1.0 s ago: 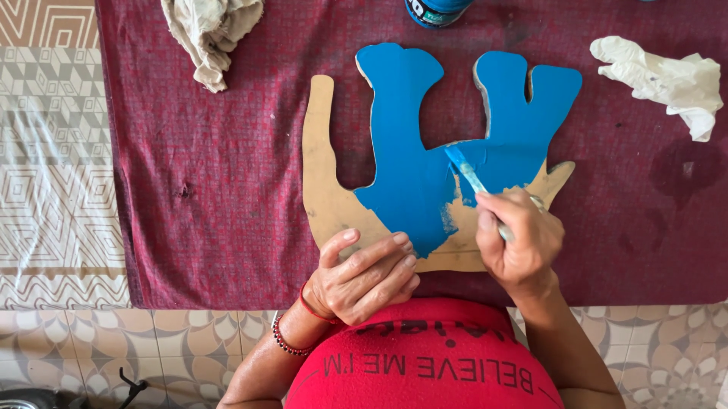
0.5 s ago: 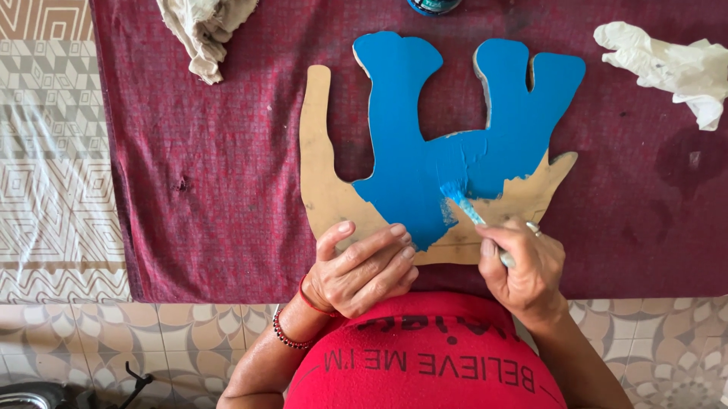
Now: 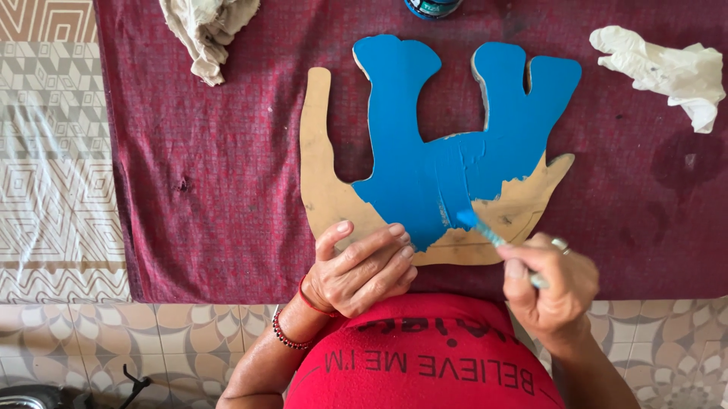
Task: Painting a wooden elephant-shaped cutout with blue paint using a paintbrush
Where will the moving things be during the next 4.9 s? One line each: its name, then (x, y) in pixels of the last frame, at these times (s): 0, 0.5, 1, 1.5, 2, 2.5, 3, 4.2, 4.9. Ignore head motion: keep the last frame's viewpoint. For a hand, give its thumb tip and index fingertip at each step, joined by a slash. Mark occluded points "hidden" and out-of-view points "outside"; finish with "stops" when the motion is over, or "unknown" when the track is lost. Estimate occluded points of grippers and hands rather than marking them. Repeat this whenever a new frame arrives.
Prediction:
paintbrush: (498, 243) (481, 169) (507, 162) (551, 176) (505, 199) (518, 229) (490, 211) (472, 208) (464, 240)
wooden elephant cutout: (430, 181) (427, 180) (430, 179) (432, 180) (433, 182) (432, 186) (432, 189) (431, 194) (434, 196)
left hand: (413, 265)/(410, 253) (410, 270)/(415, 256) (414, 265)/(410, 253) (414, 267)/(413, 254) (413, 273)/(418, 257) (409, 278)/(416, 263) (372, 285)/(397, 258) (386, 268)/(385, 256) (363, 280)/(360, 267)
right hand: (515, 261)/(508, 252) (510, 178)/(491, 175) (537, 167)/(519, 166) (577, 185)/(564, 181) (523, 212)/(511, 203) (531, 241)/(533, 230) (504, 223)/(496, 213) (460, 217)/(470, 205) (456, 244)/(464, 235)

